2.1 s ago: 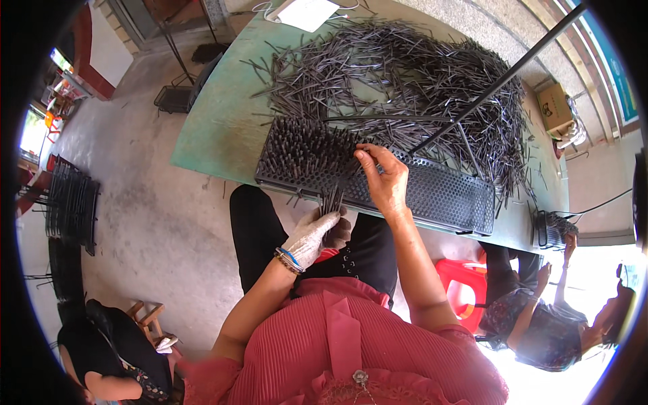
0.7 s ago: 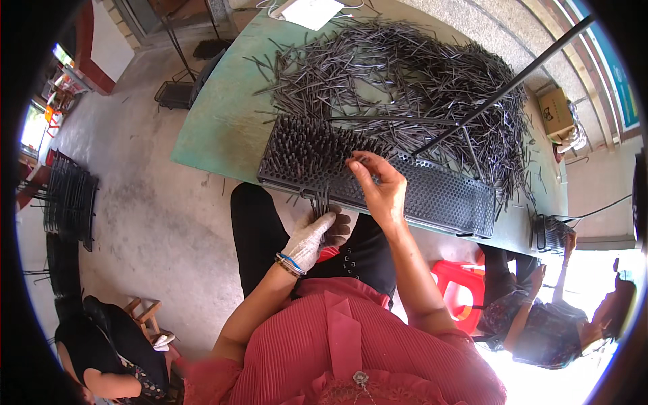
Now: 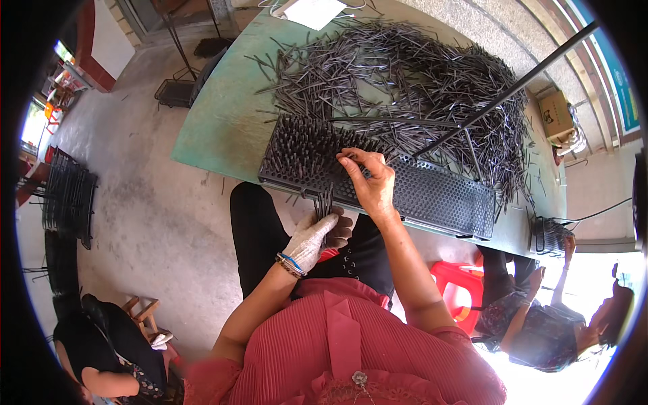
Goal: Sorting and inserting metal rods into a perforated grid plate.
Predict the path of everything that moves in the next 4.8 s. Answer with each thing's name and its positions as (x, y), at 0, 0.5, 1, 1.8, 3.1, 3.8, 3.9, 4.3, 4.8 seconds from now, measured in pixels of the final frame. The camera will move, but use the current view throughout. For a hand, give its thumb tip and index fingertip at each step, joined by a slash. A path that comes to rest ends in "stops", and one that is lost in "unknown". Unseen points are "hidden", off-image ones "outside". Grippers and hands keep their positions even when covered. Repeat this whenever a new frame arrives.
right hand: (344, 161)/(346, 151) (337, 169)/(337, 157) (337, 196)/(339, 192) (362, 159)/(363, 149) (342, 191)/(340, 189) (339, 165)/(341, 155) (338, 164)/(341, 154) (334, 166)/(336, 159) (331, 171)/(330, 159)

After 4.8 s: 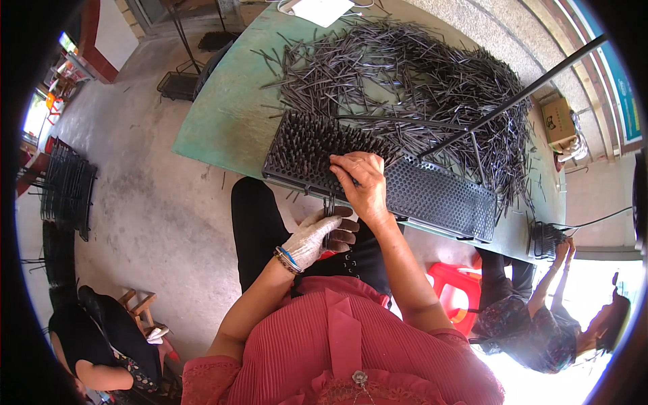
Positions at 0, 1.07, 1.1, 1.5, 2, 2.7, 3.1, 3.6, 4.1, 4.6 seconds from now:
left hand: (337, 217)/(348, 213) (341, 216)/(355, 220) (340, 215)/(354, 218) (336, 210)/(348, 211) (338, 213)/(350, 213) (338, 215)/(351, 214) (344, 230)/(358, 233) (337, 221)/(345, 218) stops
right hand: (336, 169)/(336, 157) (350, 194)/(348, 195) (352, 191)/(350, 192) (352, 165)/(357, 156) (349, 169)/(353, 158) (343, 172)/(343, 160) (335, 211)/(333, 212) (340, 158)/(344, 151) (326, 166)/(330, 158) (322, 169)/(321, 158)

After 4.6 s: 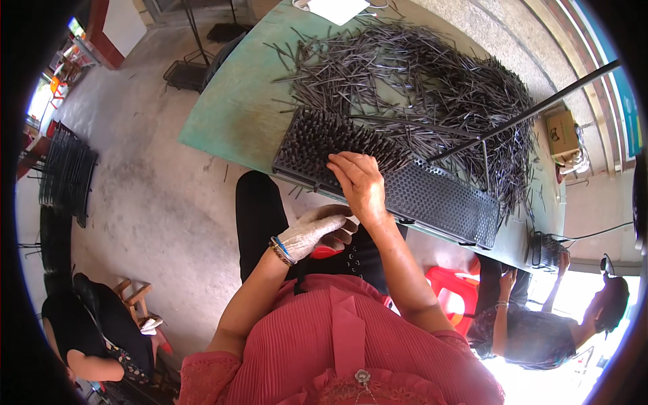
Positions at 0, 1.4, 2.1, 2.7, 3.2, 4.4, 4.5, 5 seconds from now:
left hand: (341, 217)/(351, 215) (260, 181)/(268, 176) (279, 82)/(251, 91) (357, 101)/(322, 75) (333, 99)/(307, 71) (374, 77)/(338, 70) (377, 86)/(338, 68) (330, 73)/(321, 61)
right hand: (334, 168)/(334, 156) (348, 180)/(330, 159) (419, 191)/(424, 184) (412, 194)/(417, 188) (411, 193)/(416, 187) stops

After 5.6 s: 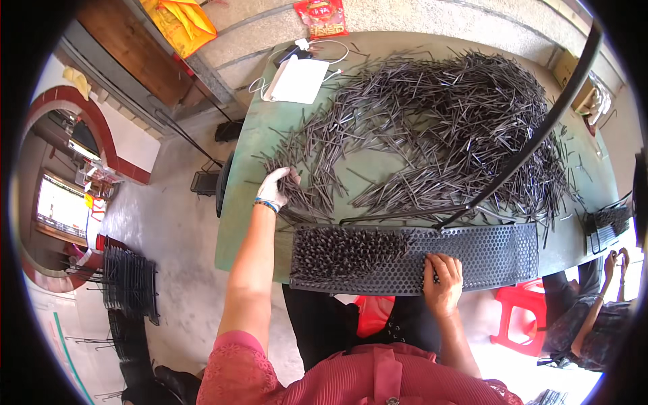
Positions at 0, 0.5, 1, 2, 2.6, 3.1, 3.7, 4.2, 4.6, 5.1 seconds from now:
thick bundle of dark metal rods: (283, 176) (281, 158) (294, 150) (298, 153) (284, 154) (293, 167) (281, 155) (272, 182) (262, 166) (333, 276)
left hand: (284, 167)/(289, 168) (297, 161)/(280, 153) (314, 155)/(305, 148) (328, 164)/(308, 150) (301, 162)/(287, 149) (284, 165)/(285, 154) (285, 142)/(292, 142) (285, 181)/(260, 170) (266, 154)/(268, 156) (352, 285)/(350, 260)
right hand: (430, 262)/(432, 257) (430, 263)/(431, 258) (431, 263)/(433, 257) (431, 263)/(434, 257) (431, 263)/(433, 257) (433, 265)/(434, 259) (432, 262)/(434, 256) (430, 261)/(431, 257) (432, 260)/(434, 255) (408, 287)/(410, 277)

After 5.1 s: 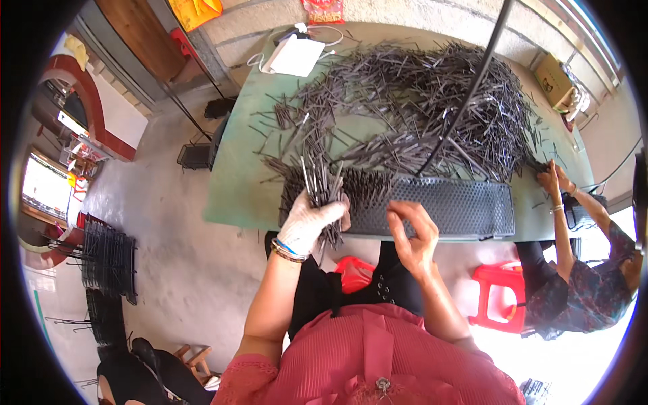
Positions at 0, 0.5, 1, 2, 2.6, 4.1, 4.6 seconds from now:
thick bundle of dark metal rods: (325, 200) (366, 260) (362, 266) (362, 256) stops
left hand: (343, 206)/(341, 188) (381, 276)/(387, 263) (378, 275)/(380, 258) (373, 266)/(381, 246) (372, 262)/(378, 246) (377, 264)/(378, 257) (373, 267)/(378, 251)
right hand: (394, 215)/(395, 204) (382, 219)/(366, 227) (377, 221)/(369, 223) (386, 189)/(389, 183) (384, 189)/(390, 183) (380, 197)/(382, 189) (382, 198)/(385, 188)

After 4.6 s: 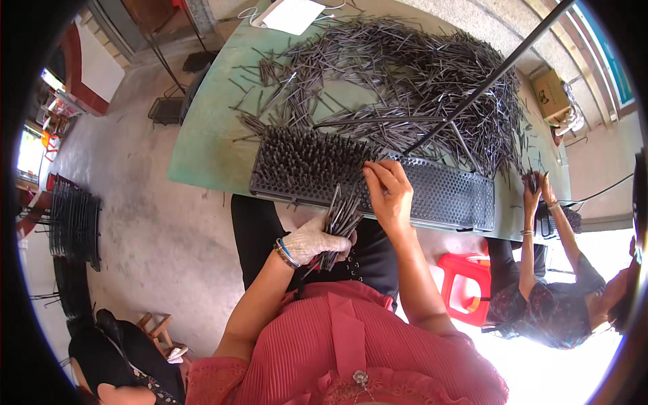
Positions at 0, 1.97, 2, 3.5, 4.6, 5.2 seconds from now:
thick bundle of dark metal rods: (337, 227) (213, 151) (212, 150) (250, 122) (313, 127) (314, 205)
left hand: (349, 246)/(355, 228) (224, 142)/(210, 135) (223, 140)/(210, 135) (251, 95)/(240, 91) (339, 127)/(335, 122) (328, 207)/(336, 195)
right hand: (367, 172)/(372, 162) (358, 178)/(361, 168) (358, 178)/(361, 168) (314, 101)/(304, 98) (351, 133)/(329, 128) (492, 197)/(499, 197)

